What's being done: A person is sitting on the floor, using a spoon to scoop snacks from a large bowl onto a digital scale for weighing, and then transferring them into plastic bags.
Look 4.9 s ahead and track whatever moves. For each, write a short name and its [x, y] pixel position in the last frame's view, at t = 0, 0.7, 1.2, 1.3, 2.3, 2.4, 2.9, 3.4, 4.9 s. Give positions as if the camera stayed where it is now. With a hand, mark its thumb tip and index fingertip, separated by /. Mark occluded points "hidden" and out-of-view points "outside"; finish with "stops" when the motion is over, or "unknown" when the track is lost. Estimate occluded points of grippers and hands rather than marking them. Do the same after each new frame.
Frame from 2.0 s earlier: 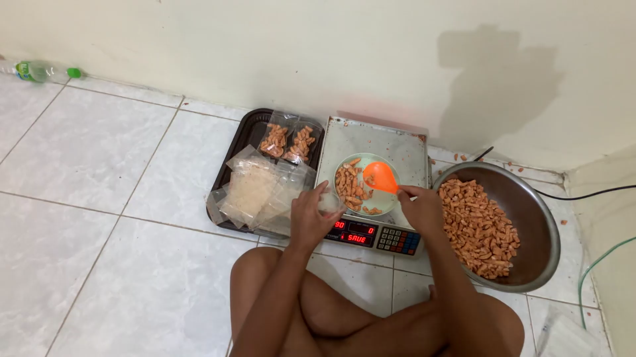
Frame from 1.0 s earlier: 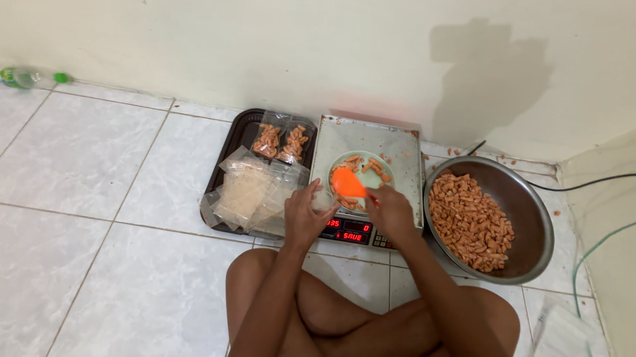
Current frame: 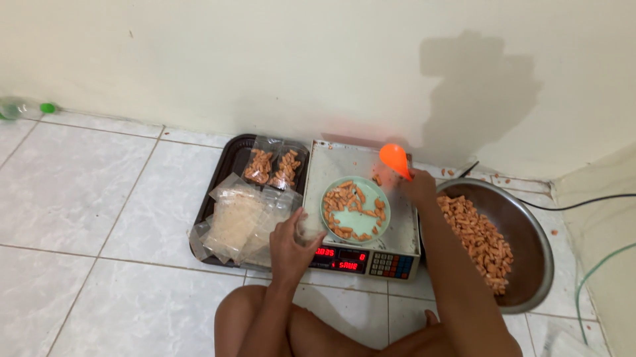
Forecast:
orange plastic spoon: [396, 161] [379, 157] [383, 153] [368, 153] [372, 180] [370, 192] [363, 198] [356, 213] [368, 219]
left hand: [327, 235]/[302, 208] [329, 232]/[304, 205] [328, 232]/[303, 205] [328, 231]/[305, 204] [329, 232]/[305, 206] [330, 234]/[306, 208] [331, 251]/[310, 214] [331, 248]/[310, 218] [335, 245]/[313, 215]
right hand: [397, 181]/[403, 175] [379, 179]/[386, 182] [381, 173]/[384, 174] [374, 175]/[377, 173] [379, 197]/[383, 187] [389, 193]/[384, 190] [380, 202]/[376, 201] [379, 226]/[375, 214] [390, 235]/[388, 226]

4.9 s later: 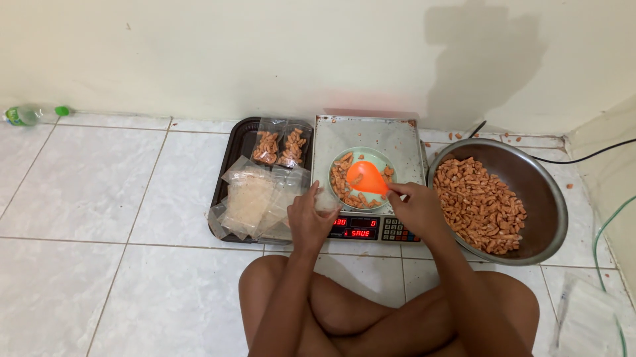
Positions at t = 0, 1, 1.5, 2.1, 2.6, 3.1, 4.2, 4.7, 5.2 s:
orange plastic spoon: [370, 179] [366, 179] [361, 179] [379, 180] [373, 191] [355, 184] [466, 211] [391, 169] [369, 174]
small clear plastic bag: [325, 202] [324, 201] [324, 203] [323, 203] [322, 204] [326, 203] [301, 185] [309, 221] [312, 215]
left hand: [342, 208]/[318, 181] [340, 208]/[316, 182] [339, 210]/[317, 184] [340, 209]/[315, 184] [339, 209]/[317, 184] [343, 210]/[319, 184] [265, 151]/[301, 125] [330, 208]/[311, 199] [331, 203]/[316, 192]
right hand: [392, 191]/[390, 184] [380, 187]/[379, 183] [385, 194]/[385, 187] [398, 196]/[397, 185] [395, 199]/[392, 193] [381, 199]/[377, 189] [482, 239]/[488, 227] [410, 179]/[407, 175] [392, 172]/[384, 172]

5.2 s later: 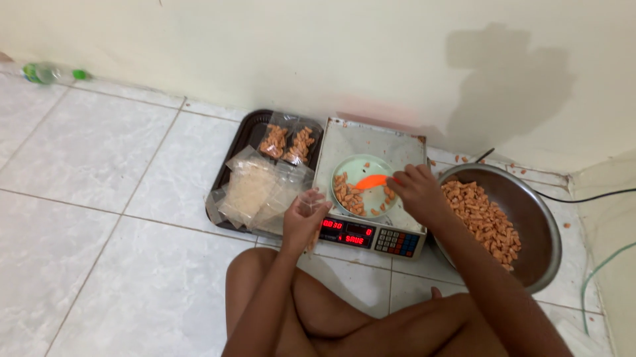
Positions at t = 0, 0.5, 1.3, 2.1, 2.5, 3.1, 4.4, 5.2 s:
orange plastic spoon: [374, 181] [379, 183] [375, 197] [387, 180] [368, 191] [357, 187] [378, 193] [356, 187]
small clear plastic bag: [311, 213] [310, 214] [325, 212] [318, 206] [320, 204] [323, 208] stops
left hand: [332, 205]/[318, 191] [332, 209]/[317, 194] [342, 221]/[326, 195] [339, 209]/[313, 184] [339, 211]/[311, 183] stops
right hand: [396, 183]/[388, 182] [405, 188]/[397, 185] [408, 205]/[402, 198] [412, 193]/[408, 187] [389, 202]/[385, 194] [386, 207]/[381, 192] [397, 205]/[397, 199] [382, 207]/[378, 195]

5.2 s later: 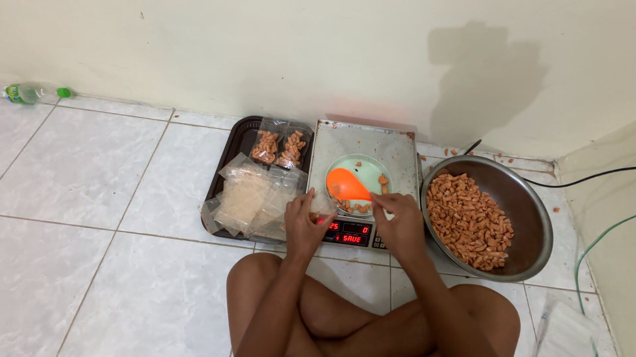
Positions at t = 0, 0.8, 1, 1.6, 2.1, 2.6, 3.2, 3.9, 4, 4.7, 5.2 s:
orange plastic spoon: [349, 186] [367, 190] [371, 185] [374, 171] [358, 184] [342, 187] [353, 182] [347, 184] [344, 185] [369, 180] [375, 177]
small clear plastic bag: [321, 208] [321, 209] [321, 209] [319, 207] [317, 205] [317, 206] [319, 203] [321, 205] [322, 204] [298, 202] [294, 200]
left hand: [336, 216]/[314, 189] [337, 216]/[314, 189] [336, 216]/[314, 190] [334, 214]/[310, 189] [333, 213]/[307, 188] [332, 216]/[307, 190] [332, 214]/[307, 188] [335, 214]/[312, 188] [335, 214]/[311, 188] [318, 204]/[286, 184] [314, 200]/[281, 183]
right hand: [376, 204]/[371, 192] [388, 208]/[386, 199] [397, 204]/[392, 193] [394, 189]/[391, 178] [378, 197]/[376, 192] [368, 208]/[361, 198] [372, 196]/[368, 190] [374, 202]/[368, 190] [370, 202]/[364, 190] [384, 196]/[386, 184] [335, 205]/[332, 202]

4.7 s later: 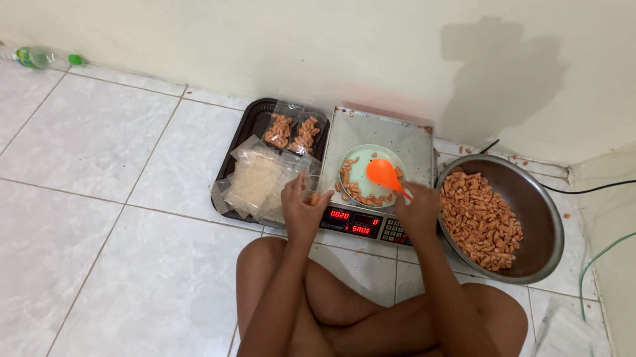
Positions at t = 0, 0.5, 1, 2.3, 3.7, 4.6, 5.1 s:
orange plastic spoon: [385, 176] [391, 173] [391, 173] [377, 183] [367, 177] [368, 185] [412, 193]
small clear plastic bag: [313, 191] [310, 189] [316, 189] [328, 196] [328, 195] [340, 196] [343, 199]
left hand: [334, 195]/[303, 172] [330, 190]/[298, 170] [336, 195]/[306, 172] [345, 204]/[321, 175] [346, 202]/[319, 174] [350, 209]/[331, 178] [364, 210]/[336, 173]
right hand: [401, 193]/[404, 180] [349, 198]/[346, 194] [341, 187]/[343, 182] [401, 194]/[394, 188] [388, 189]/[384, 183] [399, 200]/[394, 190] [435, 222]/[437, 212]

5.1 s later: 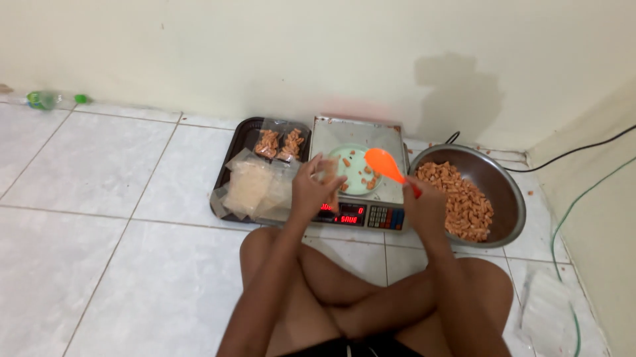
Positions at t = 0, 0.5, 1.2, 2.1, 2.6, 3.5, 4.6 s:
orange plastic spoon: [386, 166] [431, 177] [389, 180] [367, 138] [353, 157] [359, 161] [354, 131]
small clear plastic bag: [329, 176] [351, 193] [344, 149] [317, 157] [325, 159] [324, 164] [334, 158]
left hand: [347, 182]/[321, 156] [372, 185]/[351, 151] [360, 138]/[333, 113] [329, 146]/[311, 133] [339, 168]/[318, 147] [333, 172]/[317, 151] [348, 165]/[326, 141]
right hand: [405, 184]/[407, 178] [453, 198]/[453, 190] [408, 192]/[406, 189] [386, 145]/[382, 145] [373, 160]/[368, 157] [381, 161]/[374, 160] [379, 139]/[374, 129]

